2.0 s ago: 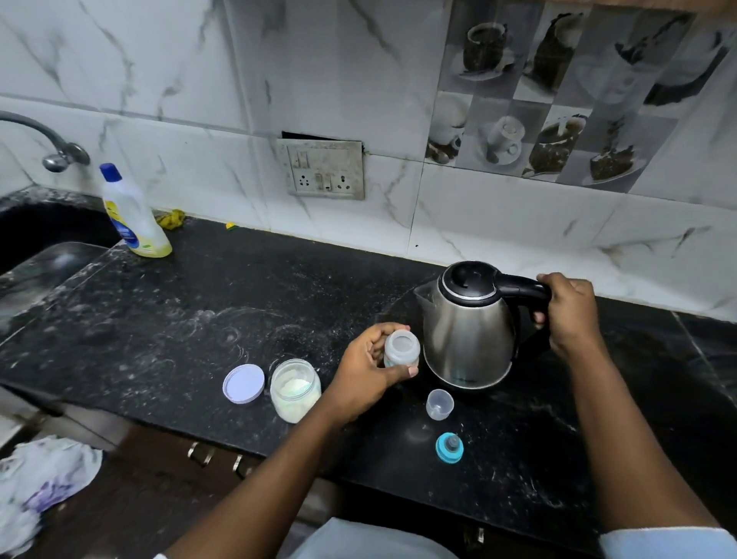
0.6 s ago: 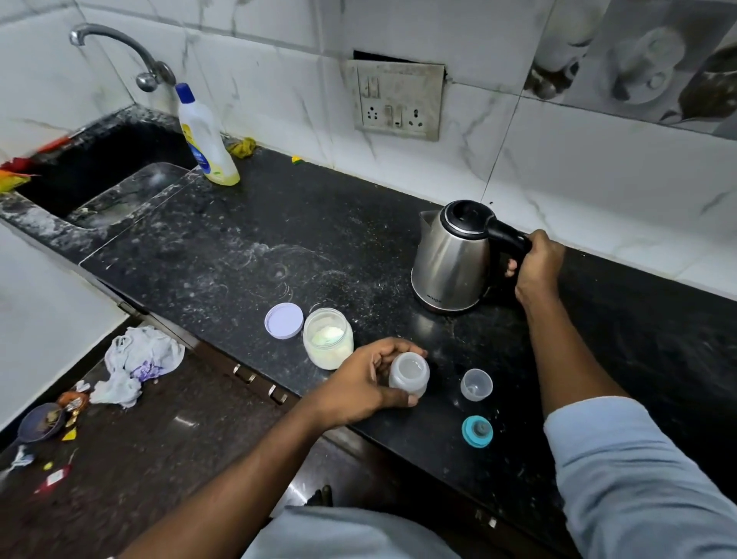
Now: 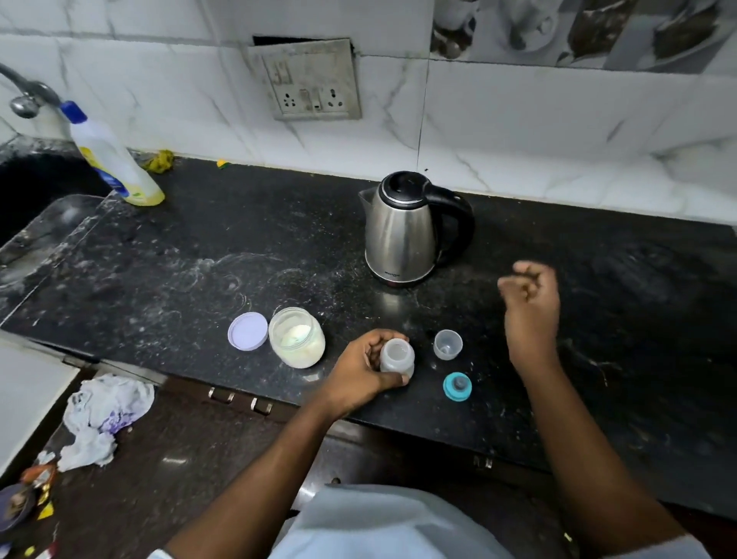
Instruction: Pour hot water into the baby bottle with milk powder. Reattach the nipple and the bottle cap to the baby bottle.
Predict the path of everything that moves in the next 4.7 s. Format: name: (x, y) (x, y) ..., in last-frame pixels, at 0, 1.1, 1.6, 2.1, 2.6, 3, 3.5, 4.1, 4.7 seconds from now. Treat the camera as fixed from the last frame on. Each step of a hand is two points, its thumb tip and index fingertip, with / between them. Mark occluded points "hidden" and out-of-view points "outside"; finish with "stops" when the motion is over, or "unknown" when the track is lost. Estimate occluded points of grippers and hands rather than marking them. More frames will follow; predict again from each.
clear baby bottle: (397, 360) hidden (402, 367) (402, 353) (404, 347) (391, 358) (397, 357) (393, 374) (404, 367)
bottle nipple with turquoise ring: (457, 386) (397, 383) (355, 328) (357, 297) (386, 305) (387, 310) (392, 312) (385, 310) (397, 313)
left hand: (407, 380)/(403, 342) (410, 401)/(415, 354) (356, 303)/(371, 326) (361, 294)/(366, 286) (392, 320)/(391, 292) (396, 322)/(388, 256) (396, 334)/(377, 249) (436, 323)/(407, 257) (446, 316)/(424, 254)
right hand: (505, 283)/(514, 269) (409, 387)/(407, 351) (395, 396)/(418, 345) (387, 370)/(405, 343) (381, 358)/(406, 324) (375, 359)/(391, 327) (378, 363)/(398, 327) (392, 358)/(387, 339) (420, 320)/(377, 331)

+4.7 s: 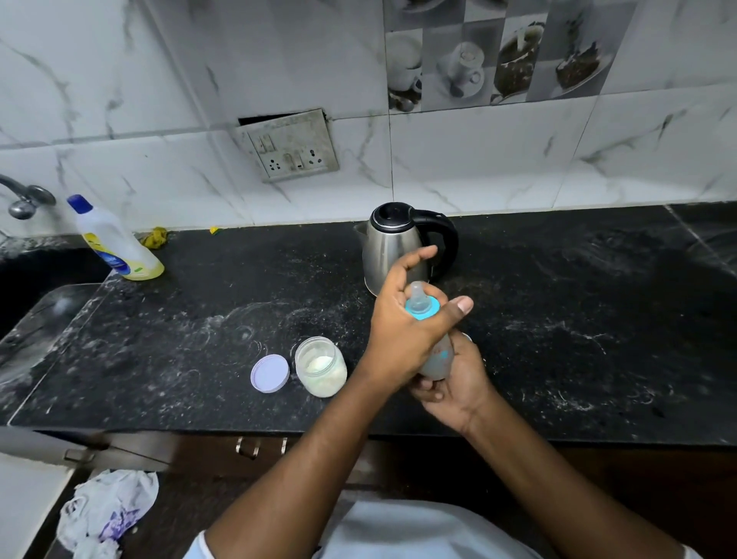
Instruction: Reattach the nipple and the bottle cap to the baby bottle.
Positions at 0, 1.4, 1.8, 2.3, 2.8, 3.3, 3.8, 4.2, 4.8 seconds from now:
clear baby bottle: (434, 352) (417, 367) (420, 356) (413, 359) (437, 352) (402, 346) (404, 350) (408, 347) (417, 347)
bottle nipple with turquoise ring: (420, 303) (412, 309) (414, 304) (411, 311) (437, 314) (398, 317) (405, 323) (408, 320) (426, 327)
clear plastic bottle cap: (465, 339) (465, 339) (465, 339) (465, 339) (465, 339) (465, 339) (449, 314) (451, 292) (435, 321)
left hand: (461, 297)/(431, 252) (443, 376)/(447, 365) (436, 351)/(436, 324) (437, 356)/(441, 337) (454, 360)/(458, 335) (432, 341)/(409, 335) (435, 350)/(415, 334) (438, 347)/(419, 324) (443, 358)/(434, 328)
right hand: (437, 312)/(404, 327) (395, 346)/(379, 339) (390, 331)/(390, 326) (385, 339)/(386, 317) (407, 343)/(412, 333) (465, 322)/(470, 301) (443, 317)/(455, 291) (432, 315)/(447, 269) (440, 343)/(400, 309)

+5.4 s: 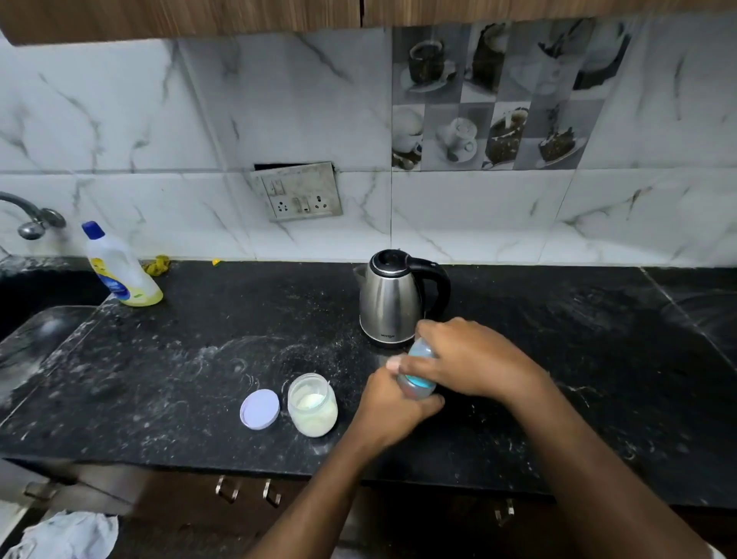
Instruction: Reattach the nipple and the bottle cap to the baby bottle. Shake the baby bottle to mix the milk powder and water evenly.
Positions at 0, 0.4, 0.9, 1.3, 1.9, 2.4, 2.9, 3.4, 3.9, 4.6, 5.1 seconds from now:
clear baby bottle: (413, 392) (402, 387) (397, 374) (403, 372) (449, 370) (441, 382) (441, 418) (446, 406) (452, 375) (443, 383) (439, 425)
bottle nipple with turquoise ring: (419, 376) (409, 369) (402, 349) (411, 341) (470, 337) (456, 345) (447, 377) (456, 364) (479, 347) (468, 349) (445, 379)
clear plastic bottle cap: (421, 355) (412, 350) (407, 332) (414, 328) (478, 325) (462, 331) (449, 363) (458, 351) (488, 339) (475, 340) (447, 365)
left hand: (440, 403)/(431, 387) (420, 400)/(421, 379) (416, 385)/(415, 366) (429, 384)/(410, 330) (411, 419)/(401, 389) (409, 433)/(384, 396) stops
right hand: (392, 365)/(424, 355) (395, 364)/(416, 348) (397, 344)/(408, 325) (399, 351)/(404, 311) (447, 362)/(469, 313) (442, 368)/(458, 319) (443, 394)/(454, 341) (444, 384)/(457, 334) (456, 368)/(475, 331) (449, 370)/(467, 328) (442, 395)/(451, 340)

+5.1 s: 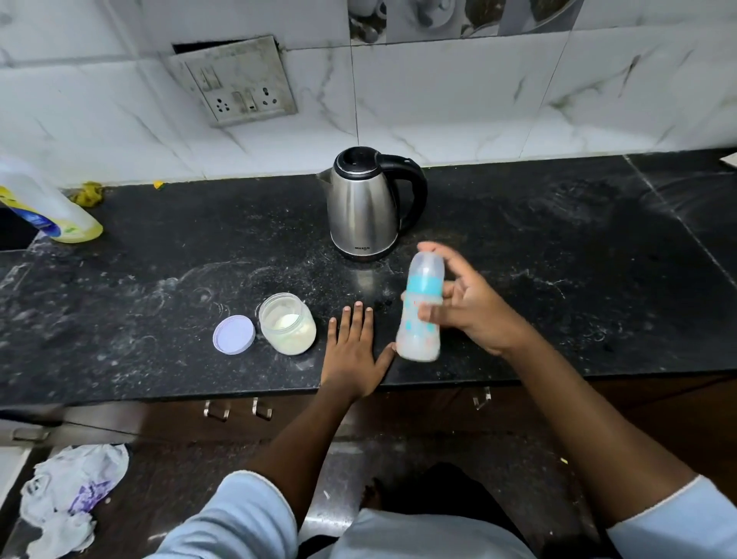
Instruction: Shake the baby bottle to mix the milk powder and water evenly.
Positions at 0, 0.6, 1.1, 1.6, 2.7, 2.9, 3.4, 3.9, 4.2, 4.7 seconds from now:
clear baby bottle: (420, 328) (440, 289) (428, 316) (433, 309) (410, 319) (409, 327) (425, 296) (435, 276) (422, 311) (421, 343)
bottle nipple with turquoise ring: (425, 282) (469, 254) (441, 272) (451, 268) (419, 274) (415, 281) (444, 255) (467, 251) (443, 269) (425, 300)
clear plastic bottle cap: (427, 267) (480, 244) (446, 257) (458, 254) (423, 259) (417, 266) (452, 242) (478, 244) (450, 255) (427, 284)
right hand: (422, 299)/(431, 241) (447, 277)/(468, 232) (436, 283)/(453, 233) (435, 281)/(457, 239) (409, 293)/(421, 239) (406, 299)/(418, 242) (428, 276)/(444, 233) (441, 264)/(459, 235) (432, 285)/(448, 244) (419, 309)/(427, 263)

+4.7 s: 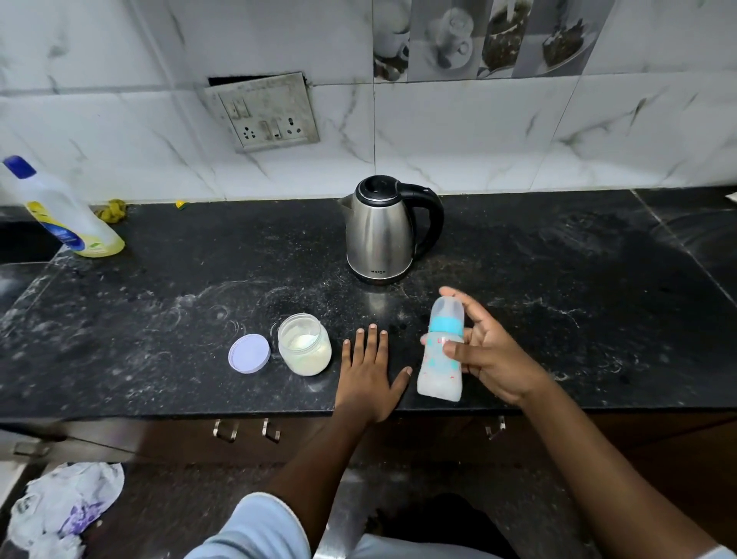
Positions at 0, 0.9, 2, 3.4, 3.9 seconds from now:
clear baby bottle: (441, 369) (439, 357) (445, 344) (454, 310) (460, 303)
bottle nipple with turquoise ring: (446, 325) (450, 316) (460, 303) (489, 292) (495, 278)
clear plastic bottle cap: (448, 310) (455, 303) (466, 290) (502, 286) (508, 270)
right hand: (440, 335)/(447, 289) (444, 323)/(451, 288) (452, 313)/(460, 278) (462, 302)/(482, 268) (470, 292)/(491, 259)

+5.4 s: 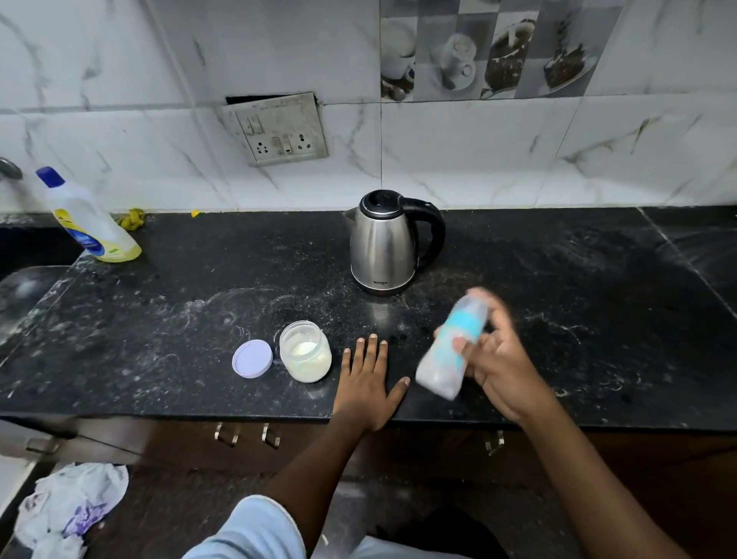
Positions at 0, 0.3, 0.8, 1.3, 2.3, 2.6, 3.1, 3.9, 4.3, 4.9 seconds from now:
clear baby bottle: (446, 365) (441, 376) (455, 336) (463, 329) (436, 378) (451, 372) (468, 327) (450, 345) (462, 331) (443, 343)
bottle nipple with turquoise ring: (464, 322) (457, 329) (491, 314) (500, 313) (449, 332) (460, 328) (506, 319) (483, 320) (501, 321) (476, 318)
clear plastic bottle cap: (471, 308) (463, 313) (504, 307) (513, 307) (453, 318) (464, 313) (521, 317) (497, 311) (516, 318) (488, 310)
right hand: (448, 340)/(468, 292) (446, 344)/(465, 292) (471, 318)/(492, 293) (475, 318)/(496, 292) (442, 345)/(454, 300) (453, 338)/(465, 294) (483, 314)/(504, 301) (471, 323)/(498, 302) (477, 320)/(506, 306) (460, 323)/(484, 302)

